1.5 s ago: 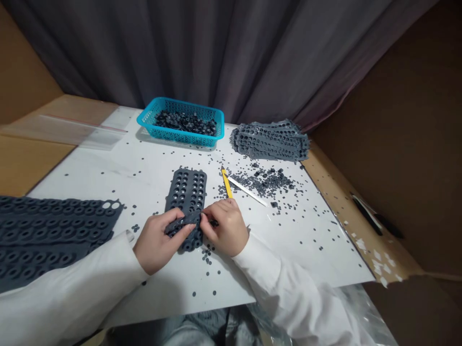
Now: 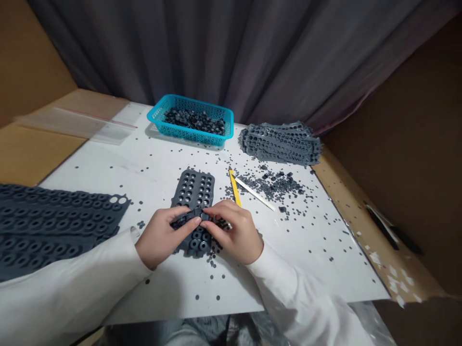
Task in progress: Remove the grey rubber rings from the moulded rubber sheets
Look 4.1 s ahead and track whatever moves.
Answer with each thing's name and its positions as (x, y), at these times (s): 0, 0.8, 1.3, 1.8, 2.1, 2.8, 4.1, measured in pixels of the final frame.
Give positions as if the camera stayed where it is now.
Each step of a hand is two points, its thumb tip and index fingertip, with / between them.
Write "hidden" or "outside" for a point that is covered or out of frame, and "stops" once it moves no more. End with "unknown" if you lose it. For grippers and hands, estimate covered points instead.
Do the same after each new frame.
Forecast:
left hand: (199, 217)/(198, 221) (198, 219)/(194, 228) (197, 217)/(193, 225) (195, 216)/(195, 222) (198, 216)/(194, 224) (192, 226)/(194, 229) (194, 204)/(193, 207)
right hand: (204, 223)/(202, 213) (207, 217)/(205, 219) (212, 209)/(210, 213) (210, 209)/(207, 212) (201, 220)/(201, 214) (209, 212)/(208, 215) (229, 194)/(226, 194)

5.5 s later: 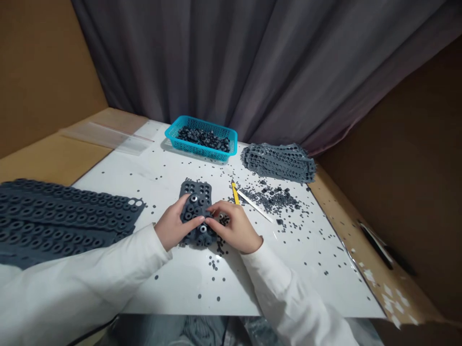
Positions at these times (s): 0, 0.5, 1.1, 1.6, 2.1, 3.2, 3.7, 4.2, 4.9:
left hand: (204, 214)/(200, 197) (201, 217)/(203, 214) (200, 212)/(198, 211) (203, 221)/(204, 224) (189, 202)/(189, 212) (204, 218)/(200, 212) (205, 212)/(195, 206) (201, 213)/(191, 207) (207, 217)/(202, 212)
right hand: (208, 218)/(207, 211) (210, 218)/(212, 224) (216, 204)/(214, 211) (210, 220)/(205, 223) (238, 199)/(235, 205) (212, 222)/(209, 220) (219, 210)/(224, 215) (248, 192)/(252, 194) (216, 218)/(213, 217)

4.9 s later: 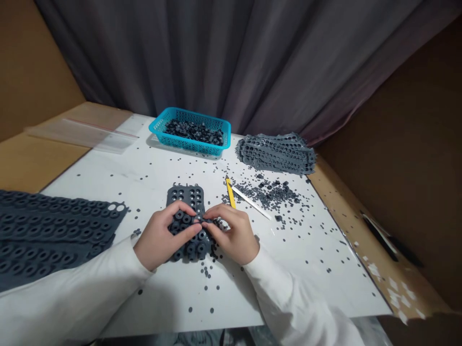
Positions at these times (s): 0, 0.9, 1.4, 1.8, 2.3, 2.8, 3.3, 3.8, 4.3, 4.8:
grey moulded rubber sheet: (188, 224) (186, 225) (179, 224) (176, 219) (168, 234) (176, 249) (169, 274) (163, 273) (166, 287) (164, 296)
left hand: (196, 220)/(191, 216) (190, 214)/(187, 206) (186, 210)/(177, 188) (181, 213)/(174, 198) (165, 230)/(163, 210) (180, 294)/(180, 239) (167, 281)/(160, 264) (156, 265)/(157, 238) (168, 299)/(164, 264) (175, 292)/(167, 267)
right hand: (206, 222)/(203, 222) (223, 145)/(226, 142) (188, 199)/(197, 192) (187, 222)/(198, 231) (233, 217)/(225, 215) (177, 291)/(192, 285) (182, 312)/(191, 334) (220, 329)/outside (222, 280)/(214, 288) (188, 311)/(187, 316)

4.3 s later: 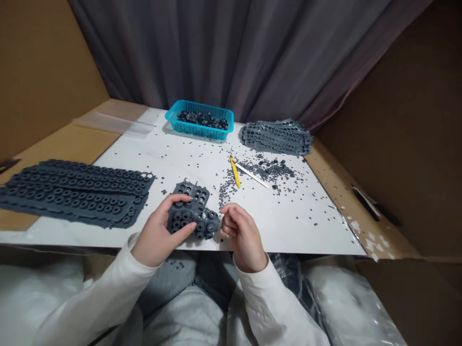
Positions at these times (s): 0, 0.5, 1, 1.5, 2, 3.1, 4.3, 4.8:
grey moulded rubber sheet: (192, 211) (190, 219) (191, 216) (189, 216) hidden (195, 209) (195, 215) (208, 210)
left hand: (193, 220)/(189, 200) (198, 216)/(190, 204) (193, 210)/(184, 203) (189, 208)/(178, 201) unknown
right hand: (229, 209)/(223, 214) (207, 226)/(206, 232) (215, 222)/(212, 223) (216, 218)/(211, 210) (244, 179)/(238, 174) (212, 195)/(211, 193) (231, 217)/(230, 226) (216, 199)/(223, 207)

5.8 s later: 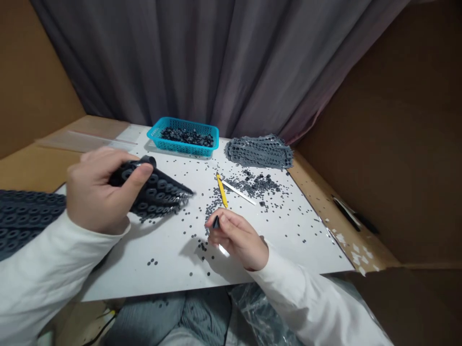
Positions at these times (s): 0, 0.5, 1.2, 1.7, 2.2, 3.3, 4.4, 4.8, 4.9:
grey moulded rubber sheet: (152, 190) (172, 206) (154, 198) (174, 211) (185, 204) (183, 226) (183, 225) (188, 221) (188, 219)
yellow pick tool: (222, 190) (222, 190) (222, 190) (222, 190) (223, 193) (226, 190) (227, 185) (227, 187) (231, 188)
left hand: (149, 168)/(145, 171) (186, 201)/(183, 200) (158, 178)/(158, 181) (199, 177)/(196, 168) (167, 228)/(171, 209) (199, 191)/(200, 190) (200, 191)/(199, 195) (195, 172)/(194, 175) (194, 170)/(194, 172)
right hand: (220, 215)/(210, 226) (213, 153)/(210, 162) (170, 195)/(175, 189) (198, 206)/(200, 199) (218, 191)/(219, 195) (211, 190)/(210, 191) stops

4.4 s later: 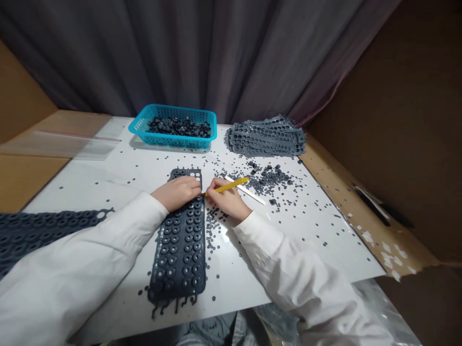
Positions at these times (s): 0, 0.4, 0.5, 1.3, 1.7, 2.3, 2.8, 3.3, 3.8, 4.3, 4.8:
yellow pick tool: (230, 185) (231, 188) (236, 190) (233, 189) (233, 188) (239, 195) stops
left hand: (198, 194)/(197, 198) (189, 173)/(189, 175) (187, 171)/(188, 172) (199, 200)/(196, 204) (191, 181)/(190, 182) (194, 204)/(198, 201) (198, 206)/(198, 198) (195, 199)/(203, 190) (196, 208)/(210, 198) (199, 190)/(204, 189) (199, 207)/(199, 208)
right hand: (209, 191)/(211, 195) (209, 192)/(210, 195) (212, 191)/(212, 193) (209, 195)/(212, 199) (209, 195)/(212, 200) (211, 199)/(213, 203) stops

